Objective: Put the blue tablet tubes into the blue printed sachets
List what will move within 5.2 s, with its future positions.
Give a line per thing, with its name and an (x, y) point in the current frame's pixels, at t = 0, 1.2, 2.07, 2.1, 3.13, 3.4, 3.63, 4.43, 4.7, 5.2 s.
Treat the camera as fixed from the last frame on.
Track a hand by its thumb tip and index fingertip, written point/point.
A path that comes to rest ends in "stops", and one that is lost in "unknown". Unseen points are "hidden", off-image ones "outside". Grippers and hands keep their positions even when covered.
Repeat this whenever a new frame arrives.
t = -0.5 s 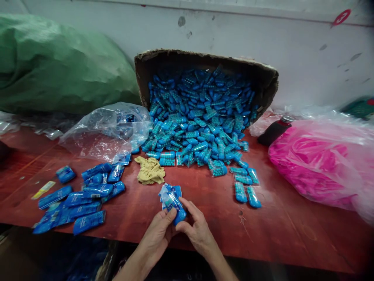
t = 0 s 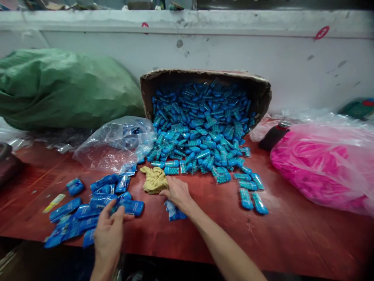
blue printed sachet: hidden (175, 207) (180, 213) (181, 213) (177, 209) (175, 208) (174, 204) stops
left hand: (130, 207)/(125, 200) (178, 213)/(172, 199) (183, 215)/(181, 220) (183, 215)/(181, 220) (181, 211)/(178, 215) (177, 210)/(174, 214) (175, 204)/(166, 190) (158, 219)/(159, 208) (157, 217)/(157, 205) (160, 231)/(173, 235)
right hand: (163, 191)/(165, 182) (186, 211)/(182, 209) (184, 214)/(185, 220) (184, 214)/(185, 220) (205, 204)/(196, 195) (245, 212)/(222, 191) (253, 215)/(227, 195) (284, 226)/(251, 199) (285, 225)/(253, 198) (311, 245)/(267, 209)

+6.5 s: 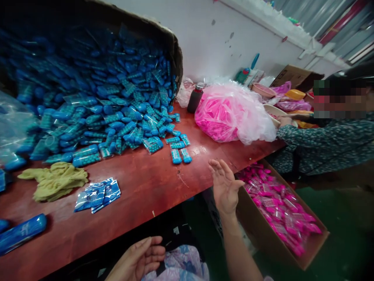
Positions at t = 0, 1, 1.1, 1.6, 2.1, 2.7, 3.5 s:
blue printed sachet: (100, 195) (100, 195) (100, 195) (100, 195) (100, 195) (100, 195) (89, 200)
left hand: (153, 237)/(161, 240) (173, 212)/(188, 211) (172, 211)/(187, 209) (167, 209)/(185, 207) (96, 252)/(123, 238) (12, 253)/(27, 245) (79, 209)/(79, 207)
right hand: (244, 180)/(222, 162) (186, 225)/(168, 216) (204, 218)/(177, 212) (217, 212)/(190, 208) (223, 185)/(222, 196) (63, 190)/(62, 183) (96, 198)/(91, 200)

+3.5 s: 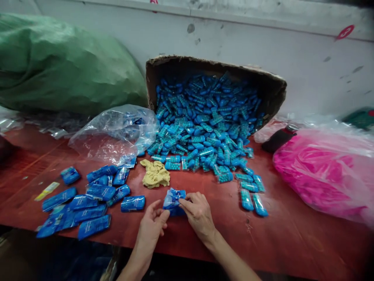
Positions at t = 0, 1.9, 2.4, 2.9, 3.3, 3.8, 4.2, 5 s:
blue printed sachet: (174, 203) (193, 211) (188, 211) (185, 217) (186, 220) (183, 217) (177, 212) (179, 215)
blue tablet tube: hidden (199, 187) (199, 187) (199, 187) (199, 187) (199, 187) (194, 190) (195, 222)
blue tablet tube: (247, 200) (247, 200) (247, 200) (222, 201) stops
right hand: (180, 205)/(174, 204) (198, 208)/(200, 215) (252, 185)/(252, 180) (224, 193)/(228, 183) (195, 222)/(194, 204) (193, 215)/(186, 204) (195, 195)/(195, 189) (195, 227)/(193, 213)

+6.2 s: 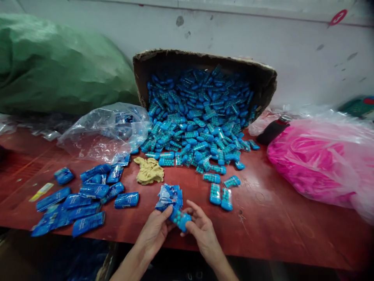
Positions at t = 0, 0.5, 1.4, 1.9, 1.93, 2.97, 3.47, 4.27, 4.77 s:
blue printed sachet: (168, 209) (174, 209) (176, 213) (107, 192) (104, 195) (90, 208) stops
left hand: (174, 206)/(176, 203) (180, 209)/(185, 209) (182, 216)/(187, 215) (90, 203)/(109, 188) (100, 201)/(115, 190) (167, 197)/(162, 189) (167, 197)/(163, 189) (172, 196)/(172, 201) (175, 196)/(174, 199)
right hand: (185, 223)/(185, 204) (184, 220)/(187, 206) (178, 227)/(178, 206) (178, 202)/(175, 195) (177, 201)/(175, 196) (178, 198)/(175, 197) (179, 198)/(176, 197) (178, 197)/(179, 186) (178, 196)/(176, 202)

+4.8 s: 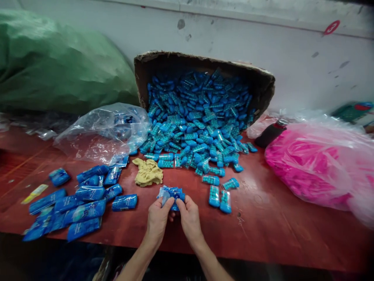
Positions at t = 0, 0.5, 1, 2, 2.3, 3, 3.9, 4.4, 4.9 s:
blue printed sachet: (172, 197) (172, 199) (172, 202) (171, 205) (171, 205) (169, 208) (174, 210) (178, 217) (103, 191)
blue tablet tube: (214, 196) (214, 196) (202, 199) (187, 211) (186, 212) (180, 219) (180, 220) (182, 223) hidden
left hand: (175, 199)/(174, 201) (175, 200)/(173, 207) (173, 202)/(171, 211) (171, 200)/(172, 211) (170, 201)/(172, 212) (175, 206)/(176, 206) (176, 207)/(181, 205) (181, 214)/(183, 216) (104, 197)/(77, 193)
right hand: (178, 199)/(176, 204) (193, 196)/(191, 204) (201, 203)/(198, 192) (192, 219)/(184, 211) (192, 221)/(182, 214) (180, 225)/(176, 211) (176, 236)/(183, 203) (174, 236)/(178, 207) (180, 204)/(178, 194)

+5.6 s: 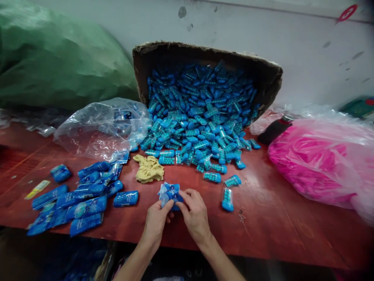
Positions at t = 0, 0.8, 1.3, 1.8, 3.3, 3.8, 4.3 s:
blue printed sachet: (171, 196) (168, 206) (169, 210) (173, 202) (175, 200) (175, 200) (178, 205)
blue tablet tube: (228, 200) (228, 200) (228, 200) (228, 200) (205, 205) (198, 213) (194, 214)
left hand: (175, 200)/(174, 206) (170, 200)/(167, 208) (174, 209)/(170, 215) (178, 199)/(176, 204) (181, 202)/(179, 210) (179, 200)/(178, 208) (180, 201)/(180, 205)
right hand: (181, 200)/(177, 191) (189, 191)/(186, 185) (184, 190)/(180, 195) (187, 196)/(184, 190) (204, 209)/(204, 196) (195, 219)/(191, 204) (190, 220)/(190, 202)

